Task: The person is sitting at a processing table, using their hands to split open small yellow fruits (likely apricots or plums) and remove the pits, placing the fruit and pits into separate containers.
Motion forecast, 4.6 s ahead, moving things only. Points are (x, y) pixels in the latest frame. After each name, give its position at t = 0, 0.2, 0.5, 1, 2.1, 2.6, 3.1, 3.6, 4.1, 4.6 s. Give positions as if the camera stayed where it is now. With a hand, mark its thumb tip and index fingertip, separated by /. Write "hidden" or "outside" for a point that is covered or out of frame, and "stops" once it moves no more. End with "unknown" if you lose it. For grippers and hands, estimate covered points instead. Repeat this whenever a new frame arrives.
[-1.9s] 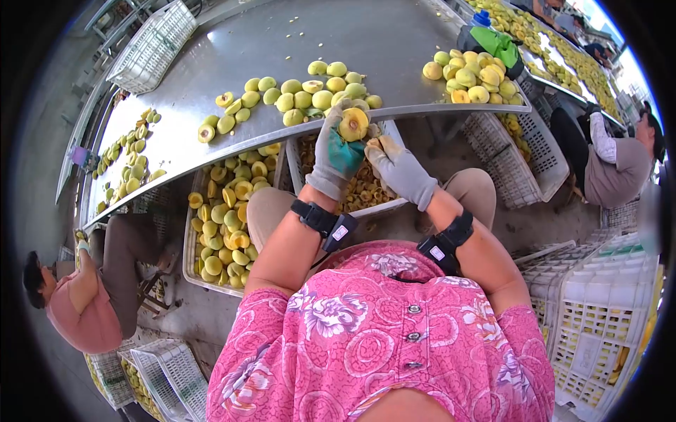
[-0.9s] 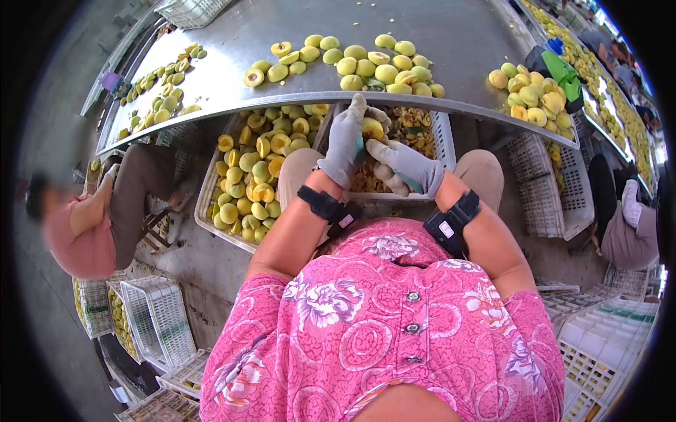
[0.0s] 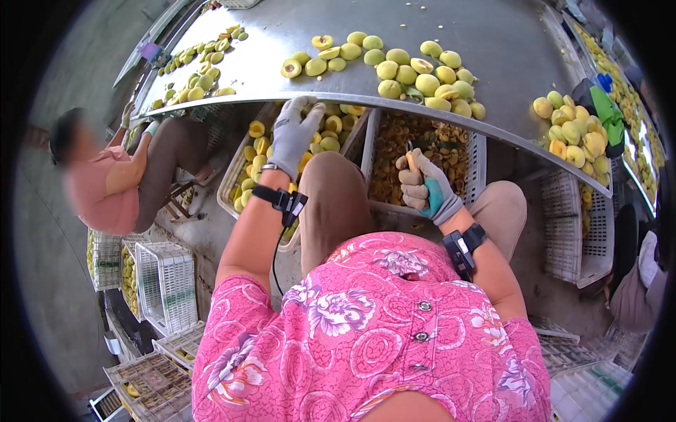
pitting knife with wooden handle: (411, 158) (414, 157) (412, 155) (417, 133) (416, 170) (407, 174) (408, 188) (390, 159) (399, 125) (408, 137)
yellow-green fruit half: (390, 90) (390, 90) (395, 82) (401, 103) (412, 158) (336, 137) hidden hidden hidden hidden
yellow-green fruit half: (290, 69) (290, 69) (290, 69) (290, 69) (290, 69) (290, 69) (290, 69) (310, 65) (381, 111) (403, 127)
left hand: (310, 110)/(306, 106) (387, 88)/(373, 70) (402, 90)/(391, 67) (385, 95)/(399, 82) (405, 117)/(422, 147) (324, 100)/(346, 116) (285, 66)/(267, 58) (312, 73)/(304, 60) (364, 89)/(381, 85) (386, 108)/(403, 105)
right hand: (424, 145)/(407, 160) (423, 145)/(408, 157) (421, 147)/(407, 161) (417, 139)/(413, 149) (418, 164)/(407, 187) (414, 164)/(401, 185) (404, 199)/(414, 198) (385, 166)/(389, 171) (397, 131)/(393, 138) (404, 140)/(397, 140)

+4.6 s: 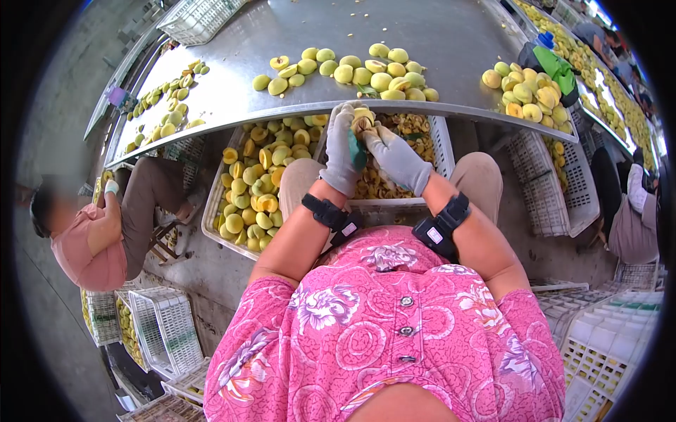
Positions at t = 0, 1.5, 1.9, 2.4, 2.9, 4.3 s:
pitting knife with wooden handle: (369, 129) (361, 156) (358, 166) (384, 153) (381, 149) (388, 144)
yellow-green fruit half: (362, 119) (360, 140) (354, 148) hidden hidden hidden
yellow-green fruit half: (343, 74) (343, 74) (343, 74) (343, 74) (346, 72) (382, 131)
left hand: (344, 108)/(359, 102) (342, 107)/(365, 124) (341, 115)/(365, 135) (267, 147)/(262, 147) (352, 67)/(334, 61) (369, 99)/(392, 116)
right hand: (366, 132)/(359, 134) (360, 147)/(361, 165) (360, 153)/(354, 178) (388, 141)/(378, 161) (383, 139)/(375, 159) (385, 139)/(387, 158)

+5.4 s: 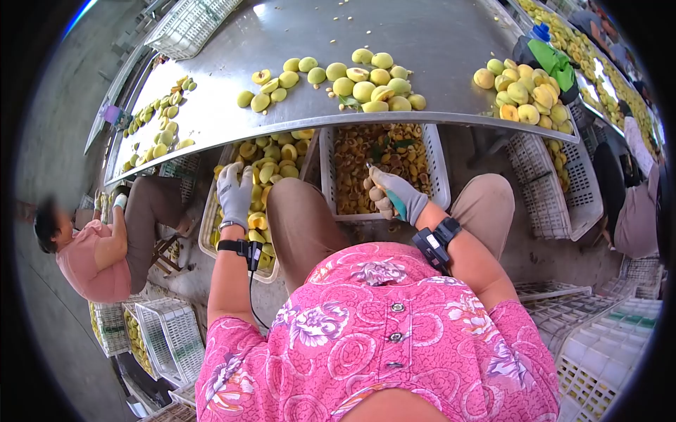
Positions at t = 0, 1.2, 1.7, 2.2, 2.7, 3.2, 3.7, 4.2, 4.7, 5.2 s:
pitting knife with wooden handle: (372, 171) (378, 145) (370, 154) (364, 165) (365, 170) (361, 176) (357, 178) (358, 185) (355, 197) (341, 203)
yellow-green fruit half: (382, 93) (356, 133) (362, 145) (362, 147) (364, 152) (358, 157) (354, 162) (362, 168) (357, 180) (339, 183)
left hand: (251, 166)/(243, 164) (338, 116)/(355, 109) (346, 128)/(363, 122) (336, 120)/(361, 131) (339, 121)/(366, 136) (330, 127)/(362, 142) (329, 128)/(358, 142) (342, 131)/(364, 148) (344, 145)/(365, 170) (320, 148)/(343, 172)
right hand: (373, 163)/(369, 183) (373, 149)/(369, 156) (367, 156)/(364, 157) (361, 164)/(361, 177) (360, 167)/(359, 180) (357, 170)/(358, 185) (361, 174)/(356, 195) (356, 178)/(355, 199) (356, 186)/(353, 210) (344, 188)/(337, 211)

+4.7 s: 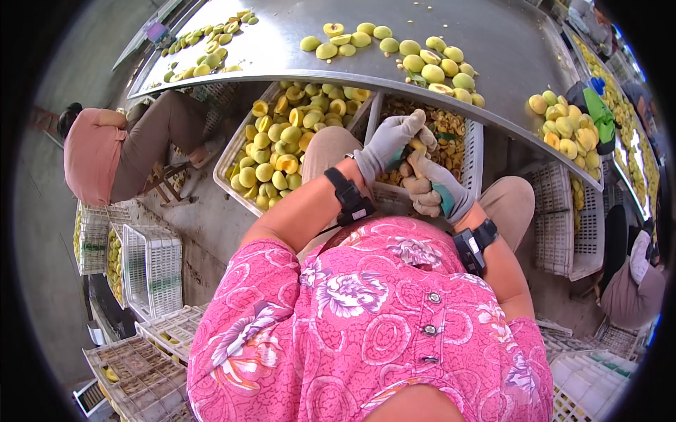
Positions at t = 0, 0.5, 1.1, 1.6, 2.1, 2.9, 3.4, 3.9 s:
pitting knife with wooden handle: (414, 159) (398, 161) (406, 128) (501, 135) (521, 148) (476, 121) (486, 123) (516, 123)
yellow-green fruit half: (417, 145) (398, 143) (283, 115) hidden hidden hidden hidden hidden
left hand: (418, 107)/(428, 138) (392, 104)/(406, 133) (276, 92)/(297, 98) (281, 148)/(269, 131) (312, 111)/(310, 95) (273, 117)/(268, 106) (307, 74)/(299, 73) (419, 71)/(418, 49)
right hand: (418, 149)/(408, 171) (404, 147)/(392, 167) (408, 129)/(399, 150) (504, 128)/(487, 137) (522, 131)/(502, 133) (489, 113)/(468, 118) (498, 115)/(476, 121) (527, 121)/(504, 120)

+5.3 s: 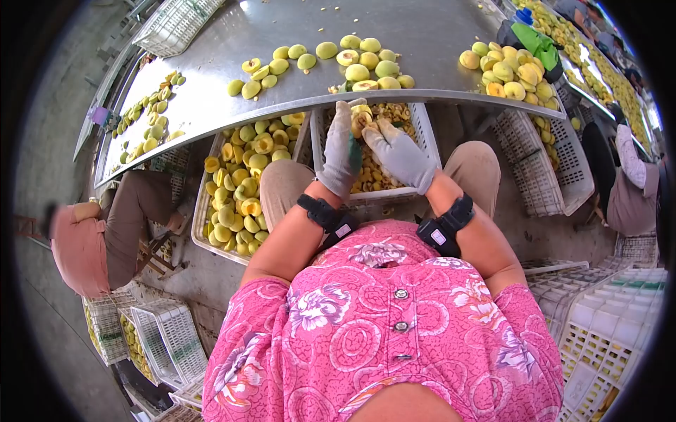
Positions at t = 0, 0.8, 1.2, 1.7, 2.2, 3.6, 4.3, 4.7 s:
pitting knife with wooden handle: (370, 127) (354, 142) (350, 156) (339, 155) (378, 156) (374, 118) (366, 126) (370, 121)
yellow-green fruit half: (360, 116) (349, 128) (352, 138) (319, 132) hidden hidden hidden hidden
yellow-green fruit half: (365, 85) (365, 85) (365, 85) (365, 85) (365, 85) (360, 109) stops
left hand: (340, 102)/(362, 96) (322, 94)/(349, 108) (338, 101)/(356, 128) (298, 105)/(315, 118) (255, 124)/(248, 119) (341, 90)/(358, 85) (340, 88)/(366, 95) (338, 87)/(363, 90)
right hand: (367, 128)/(369, 133) (351, 137)/(352, 156) (349, 143)/(347, 169) (348, 142)/(341, 165) (374, 161)/(377, 166) (372, 122)/(371, 129) (362, 131)/(357, 135) (367, 122)/(367, 119)

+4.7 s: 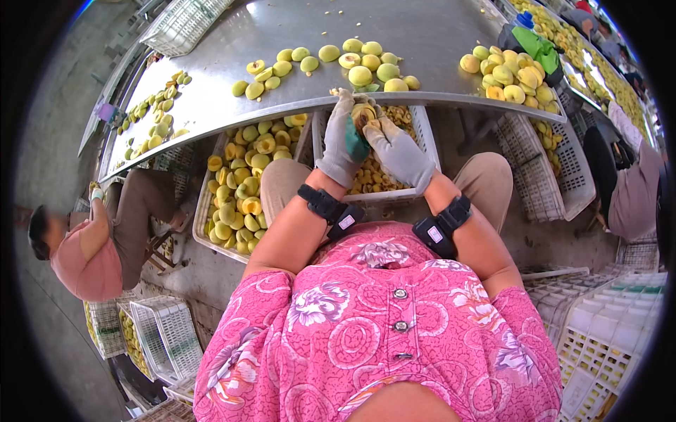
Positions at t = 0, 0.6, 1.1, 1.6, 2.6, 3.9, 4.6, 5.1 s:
pitting knife with wooden handle: (371, 124) (371, 134) (368, 145) (364, 162) (363, 157) (369, 122) (362, 138) (357, 149)
yellow-green fruit half: (363, 114) (365, 119) (366, 129) (364, 146) hidden hidden hidden hidden
yellow-green fruit half: (360, 76) (360, 76) (360, 76) (360, 76) (360, 76) (345, 109) (354, 125) (354, 132)
left hand: (340, 90)/(364, 94) (341, 89)/(367, 104) (352, 91)/(372, 117) (359, 108)/(371, 141) (238, 162)/(232, 158) (326, 95)/(344, 90) (335, 103)/(352, 105) (330, 98)/(356, 116)
right hand: (368, 126)/(368, 122) (367, 135)/(362, 144) (364, 142)/(365, 159) (363, 151)/(359, 175) (362, 155)/(364, 167) (368, 129)/(367, 139) (358, 137)/(355, 148) (355, 149)/(353, 162)

